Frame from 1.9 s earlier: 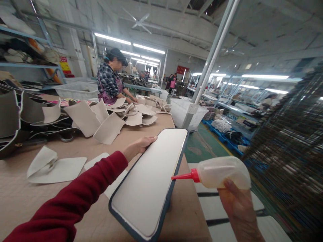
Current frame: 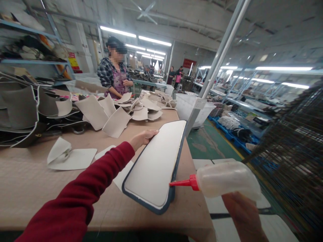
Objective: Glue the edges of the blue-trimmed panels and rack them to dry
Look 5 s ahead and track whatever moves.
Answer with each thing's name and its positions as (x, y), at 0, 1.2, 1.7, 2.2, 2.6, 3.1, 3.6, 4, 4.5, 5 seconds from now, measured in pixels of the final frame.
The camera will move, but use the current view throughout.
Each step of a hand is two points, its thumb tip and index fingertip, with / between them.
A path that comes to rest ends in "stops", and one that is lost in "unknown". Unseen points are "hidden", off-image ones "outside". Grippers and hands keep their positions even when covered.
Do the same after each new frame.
white panel with blue trim: (156, 163) (155, 154) (155, 151) (158, 151) (159, 149) (163, 146) (168, 143) (186, 146) (183, 153) (168, 158)
glue squeeze bottle with red nozzle: hidden hidden (226, 184) (223, 192) (213, 192) (235, 172) (191, 163) (200, 161) (196, 169) (290, 178)
left hand: (161, 132)/(163, 133) (156, 128)/(157, 130) (148, 128)/(151, 130) (147, 129)/(149, 131) (146, 129)/(149, 130) unknown

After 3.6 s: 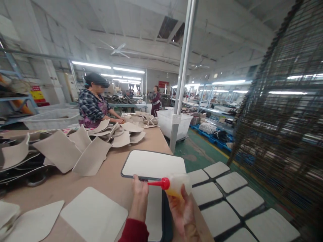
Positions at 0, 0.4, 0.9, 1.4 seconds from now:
white panel with blue trim: (153, 167) (170, 166) (168, 175) (152, 187)
glue squeeze bottle with red nozzle: (177, 185) (186, 179) (183, 190) (254, 176)
left hand: (139, 175)/(148, 168) (134, 190)/(137, 182) (167, 164)/(167, 156) (153, 171)/(161, 163)
right hand: (183, 184)/(178, 179) (190, 179)/(187, 176) (192, 190)/(187, 185) (257, 180)/(256, 168)

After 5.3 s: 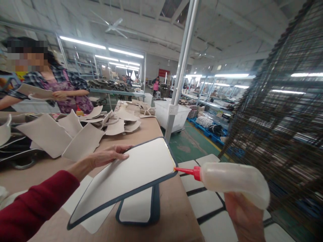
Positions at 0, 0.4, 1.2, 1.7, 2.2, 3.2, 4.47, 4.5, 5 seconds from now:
white panel with blue trim: (132, 174) (136, 175) (138, 173) (134, 178) (133, 180) (138, 175) (137, 165) (136, 166) (136, 175)
glue squeeze bottle with red nozzle: hidden (227, 178) (211, 171) (203, 175) (198, 179) (198, 188) (203, 183) (206, 179) (228, 161)
left hand: (130, 158)/(139, 150) (133, 159)/(140, 150) (135, 158)/(141, 151) (134, 159)/(140, 152) (133, 158)/(138, 152) (139, 154)/(142, 149) (137, 146)/(138, 141) (137, 147)/(138, 142) (137, 153)/(140, 145)

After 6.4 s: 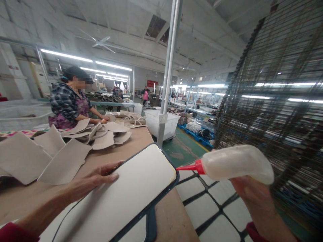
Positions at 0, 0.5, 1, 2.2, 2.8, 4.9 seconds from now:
white panel with blue trim: (124, 195) (123, 194) (124, 192) (136, 189) (139, 187) hidden
glue squeeze bottle with red nozzle: (234, 163) (232, 169) hidden (192, 165) (169, 194) outside
left hand: (121, 173)/(127, 162) (120, 172)/(127, 161) (121, 172)/(128, 161) (132, 170)/(135, 163) (131, 174)/(136, 160) unknown

